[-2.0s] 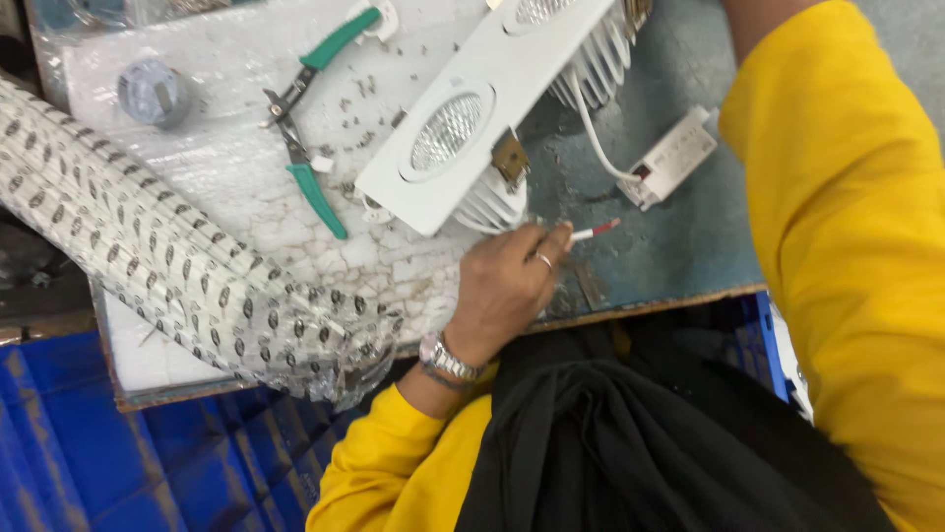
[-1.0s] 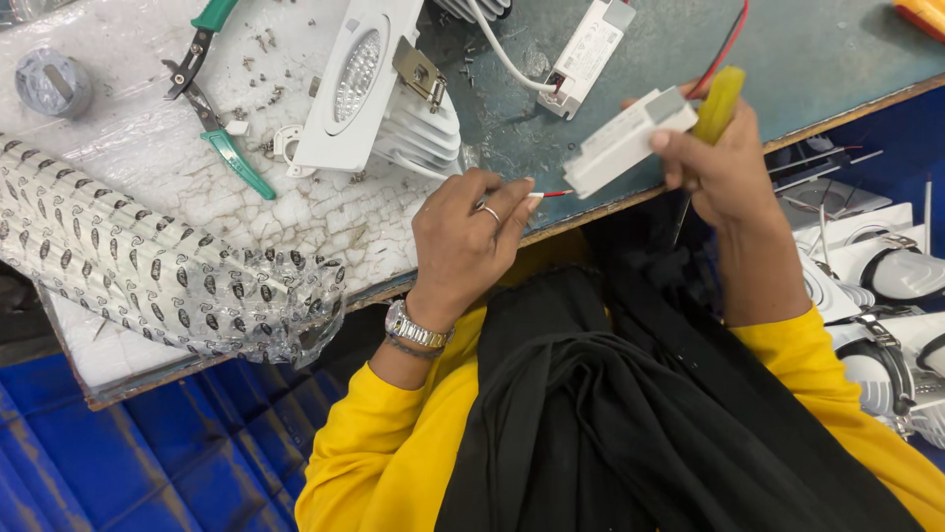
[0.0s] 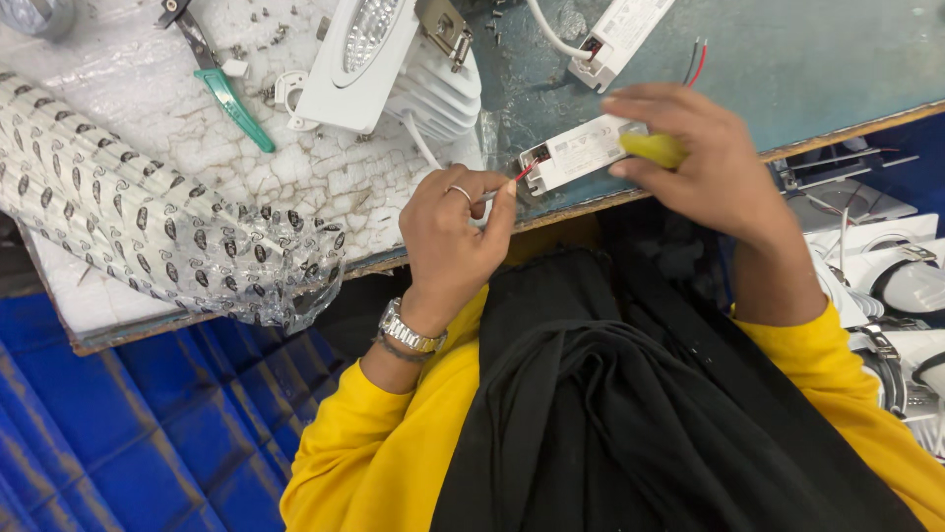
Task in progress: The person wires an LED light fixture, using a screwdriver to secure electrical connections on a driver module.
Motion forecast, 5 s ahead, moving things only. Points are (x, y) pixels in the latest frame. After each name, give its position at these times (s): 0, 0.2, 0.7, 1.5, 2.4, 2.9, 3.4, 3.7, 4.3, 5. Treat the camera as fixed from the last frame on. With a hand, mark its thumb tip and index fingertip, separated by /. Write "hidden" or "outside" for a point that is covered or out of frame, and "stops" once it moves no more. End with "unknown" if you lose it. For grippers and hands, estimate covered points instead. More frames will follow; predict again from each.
yellow-handled screwdriver: (653, 148) (667, 153) (673, 154) (683, 160) (639, 175) (645, 156) (648, 159) (631, 152) (616, 162) (586, 146)
white LED driver module: (582, 152) (578, 155) (579, 154) (585, 150) (569, 159) (572, 155) (572, 155) (572, 155) (567, 162) (550, 164)
white cable with red-tipped wire: (490, 192) (488, 190) (493, 182) (547, 158) (516, 181) (519, 171) (518, 177) (522, 188) (495, 175) (492, 177)
left hand: (508, 187)/(503, 189) (505, 181)/(501, 185) (507, 179)/(502, 174) (551, 158)/(548, 165) (533, 184)/(529, 178) (533, 182)/(537, 166) (543, 183)/(550, 162) (536, 188)/(531, 185) (515, 169)/(513, 163) (511, 165)/(512, 167)
right hand: (615, 171)/(606, 106) (624, 171)/(621, 110) (630, 170)/(628, 113) (633, 172)/(632, 121) (578, 187)/(586, 125) (575, 163)/(613, 107) (581, 159)/(630, 114) (576, 170)/(601, 101) (574, 171)/(576, 113) (554, 158)/(554, 95)

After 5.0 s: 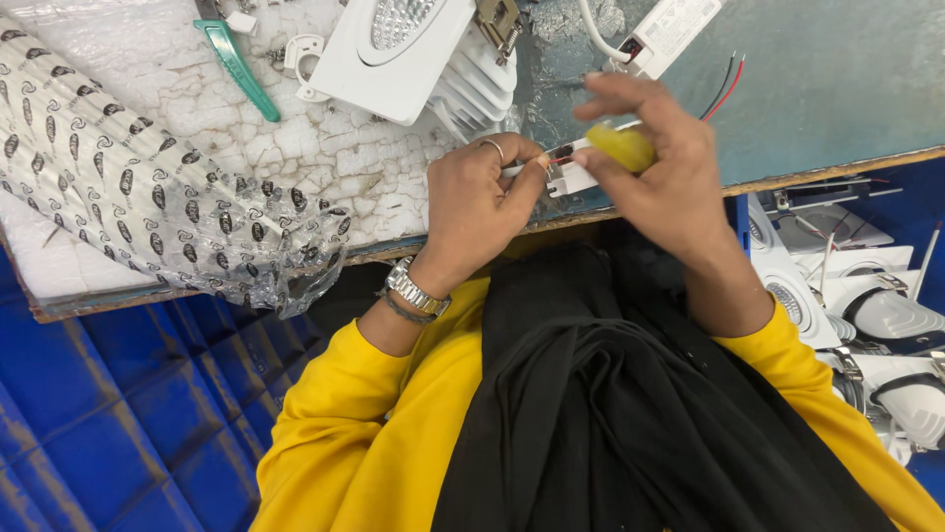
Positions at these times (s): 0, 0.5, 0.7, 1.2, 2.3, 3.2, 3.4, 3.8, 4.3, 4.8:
yellow-handled screwdriver: (622, 148) (664, 141) (661, 143) (661, 134) (716, 126) (668, 133) (666, 139) (750, 80) (658, 107) (667, 113)
white cable with red-tipped wire: (517, 170) (515, 163) (518, 164) (515, 168) hidden hidden hidden hidden (537, 173) (536, 178)
left hand: (540, 160)/(538, 161) (543, 158)/(529, 160) (542, 159)/(530, 160) (536, 165)/(528, 166) (525, 168)/(525, 170) (529, 168)/(523, 172) (529, 169)/(521, 173) (536, 170)/(524, 173) (548, 172)/(531, 176) (549, 175)/(531, 183)
right hand: (584, 157)/(596, 89) (614, 149)/(637, 91) (611, 150)/(633, 94) (619, 156)/(646, 79) (663, 149)/(842, 70) (622, 150)/(719, 78) (620, 154)/(729, 85) (750, 84)/outside (653, 78)/(678, 9) (659, 91)/(686, 26)

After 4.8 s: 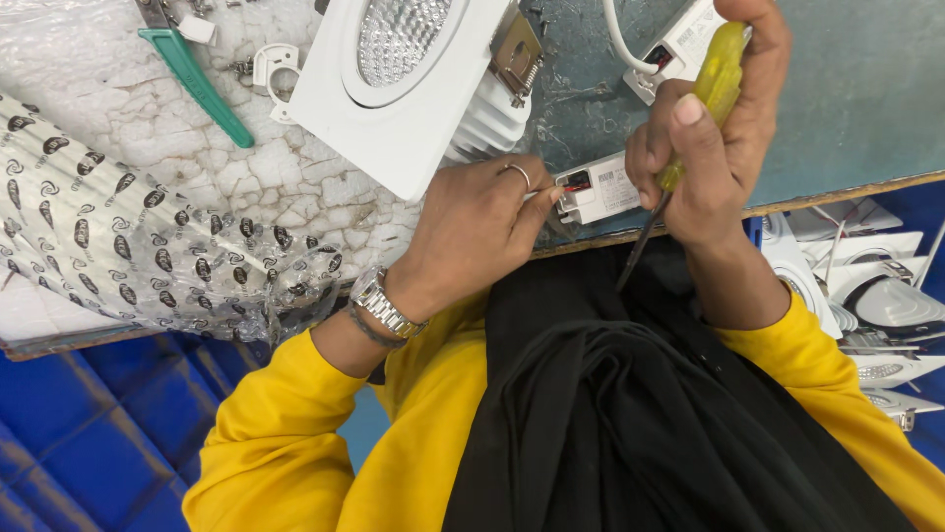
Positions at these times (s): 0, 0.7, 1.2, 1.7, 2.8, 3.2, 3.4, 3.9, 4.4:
yellow-handled screwdriver: (694, 126) (796, 176) (819, 221) (775, 182) (748, 212) (758, 221) (754, 234) outside outside
white LED driver module: (607, 188) (633, 169) stops
white twin LED light fixture: (411, 81) (411, 81) (411, 81) (411, 81) (411, 81) (411, 81) (411, 81) (411, 81) outside
white cable with red-tipped wire: (539, 194) (478, 167) (486, 167) (488, 162) (484, 158) (484, 162) (484, 165) (484, 172) (556, 223)
left hand: (553, 191)/(533, 198) (559, 197)/(541, 203) (556, 205)/(547, 200) (556, 199)/(543, 195) (558, 195)/(542, 195) (564, 197)/(549, 194) (564, 197)/(549, 195) (578, 226)/(587, 205) (464, 173)/(397, 19)
right hand: (688, 101)/(726, 20) (789, 160)/(822, 94) (769, 226)/(798, 205) (721, 186)/(823, 135) (697, 204)/(775, 186) (696, 229)/(700, 220) (695, 238)/(705, 227) outside outside

